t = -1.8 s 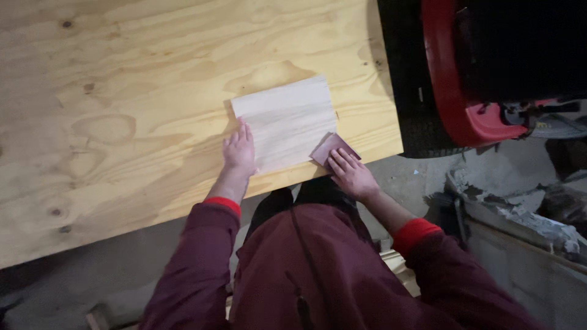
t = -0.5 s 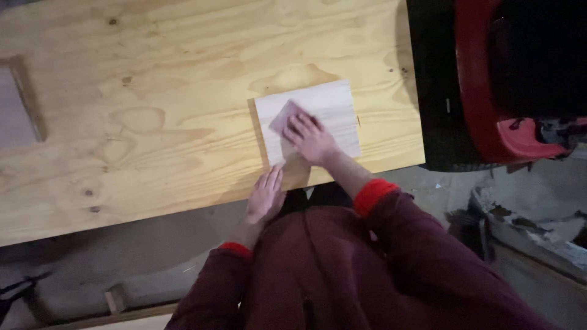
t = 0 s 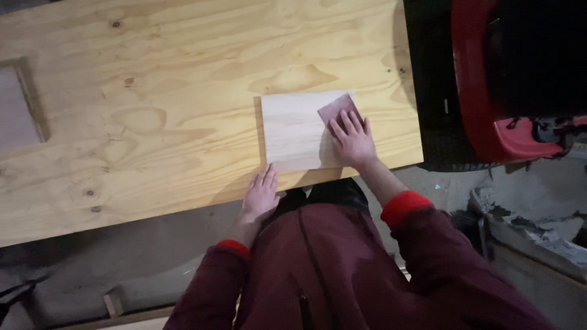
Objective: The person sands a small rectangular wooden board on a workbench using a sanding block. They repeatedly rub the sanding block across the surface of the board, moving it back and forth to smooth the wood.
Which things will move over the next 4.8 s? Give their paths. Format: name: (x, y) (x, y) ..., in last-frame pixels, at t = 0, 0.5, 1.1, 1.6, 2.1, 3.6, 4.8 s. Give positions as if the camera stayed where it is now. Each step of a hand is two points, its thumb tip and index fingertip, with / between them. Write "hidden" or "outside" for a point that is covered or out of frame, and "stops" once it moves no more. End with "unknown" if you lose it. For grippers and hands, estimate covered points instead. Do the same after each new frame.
maroon sanding block: (340, 115) (327, 144) (326, 141) (278, 130) (264, 106) (319, 101) (277, 144)
right hand: (332, 140)/(330, 121) (322, 167)/(316, 150) (324, 164)/(317, 147) (281, 154)/(269, 140) (264, 128)/(256, 113) (311, 125)/(307, 109) (290, 167)/(267, 155)

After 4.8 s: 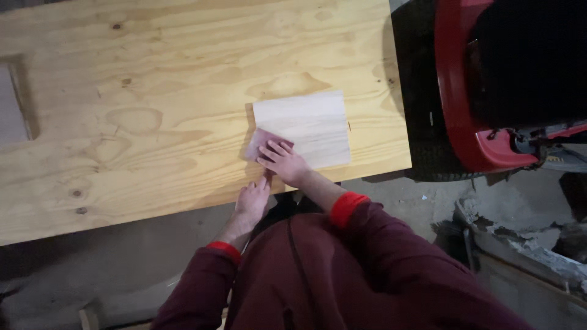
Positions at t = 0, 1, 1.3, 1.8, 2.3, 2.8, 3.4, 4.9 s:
maroon sanding block: (269, 148) (277, 153) (336, 147) (287, 160) (345, 151) (335, 89) (351, 156) (259, 103)
right hand: (281, 171)/(259, 159) (282, 177)/(266, 165) (329, 169)/(319, 154) (294, 184)/(273, 172) (339, 171)/(331, 157) (325, 110)/(321, 94) (345, 178)/(337, 161) (262, 125)/(251, 118)

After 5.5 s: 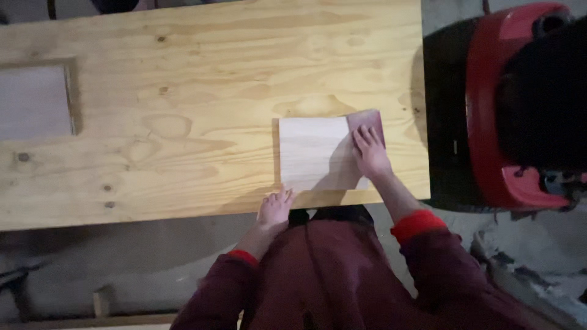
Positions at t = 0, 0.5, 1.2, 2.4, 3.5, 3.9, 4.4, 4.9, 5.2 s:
maroon sanding block: (366, 131) (366, 160) (281, 138) (340, 116) (368, 123) (310, 114) (280, 158) (302, 120) (355, 120)
left hand: (287, 201)/(293, 189) (287, 207)/(297, 188) (286, 211)/(294, 192) (285, 210)/(292, 191) (284, 209)/(296, 188) (285, 214)/(294, 190) (289, 211)/(294, 192) (289, 218)/(295, 195) (291, 208)/(291, 193)
right hand: (353, 150)/(353, 132) (350, 184)/(352, 160) (280, 167)/(272, 153) (325, 137)/(324, 120) (346, 144)/(354, 122) (297, 138)/(297, 119) (285, 179)/(275, 173) (296, 145)/(292, 130) (341, 146)/(342, 127)

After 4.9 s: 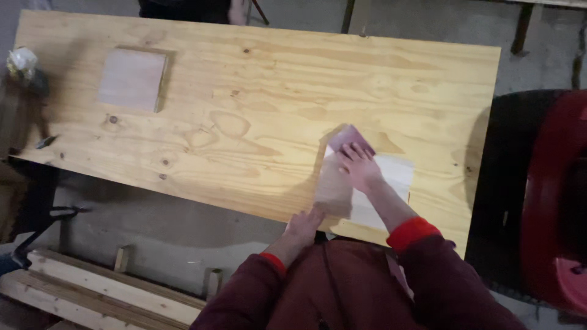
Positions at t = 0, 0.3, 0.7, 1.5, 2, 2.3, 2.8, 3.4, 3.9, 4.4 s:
maroon sanding block: (351, 147) (403, 161) (397, 224) (403, 201) (346, 206) (385, 221) (403, 191) (401, 201) (352, 207) (400, 220)
left hand: (313, 235)/(325, 215) (318, 226)/(321, 212) (313, 222)/(327, 211) (309, 228)/(324, 210) stops
right hand: (339, 169)/(339, 153) (382, 181)/(388, 164) (373, 242)/(383, 221) (382, 220)/(391, 200) (326, 237)/(328, 216) (365, 244)/(370, 224) (381, 205)/(395, 188) (385, 220)/(397, 198) (341, 233)/(341, 210) (376, 239)/(385, 218)

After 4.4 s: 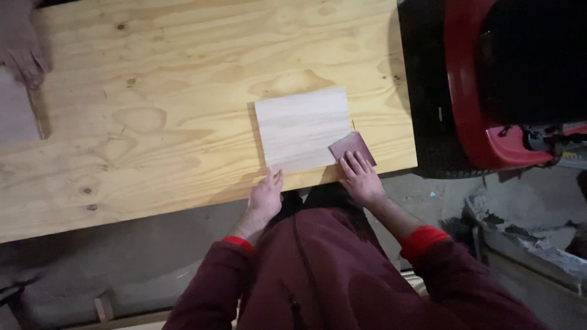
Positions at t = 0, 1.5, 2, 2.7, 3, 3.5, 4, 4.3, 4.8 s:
maroon sanding block: (352, 153) (320, 158) (346, 155) (333, 94) (346, 137) (335, 92) (260, 100) (265, 142) (268, 143)
right hand: (337, 180)/(338, 157) (317, 190)/(309, 170) (337, 183)/(331, 164) (321, 121)/(322, 100) (339, 164)/(332, 140) (323, 119)/(321, 99) (260, 132)/(253, 114) (268, 164)/(259, 157) (275, 151)/(266, 125)

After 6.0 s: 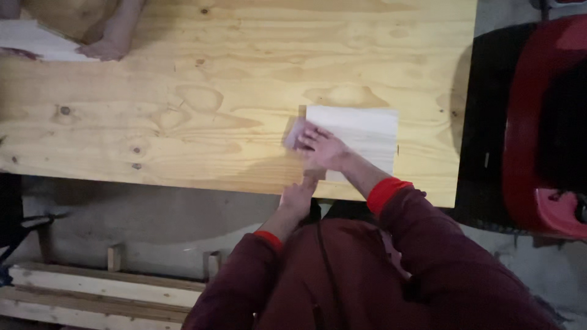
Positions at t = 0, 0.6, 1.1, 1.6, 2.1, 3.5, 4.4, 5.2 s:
maroon sanding block: (306, 137) (393, 114) (397, 178) (336, 179) (388, 182) (308, 148) (307, 116) (394, 139)
right hand: (306, 159)/(299, 149) (375, 131)/(378, 114) (387, 195)/(386, 185) (338, 201)/(325, 186) (374, 201)/(376, 183) (312, 163)/(301, 159) (304, 136)/(297, 123) (377, 161)/(385, 139)

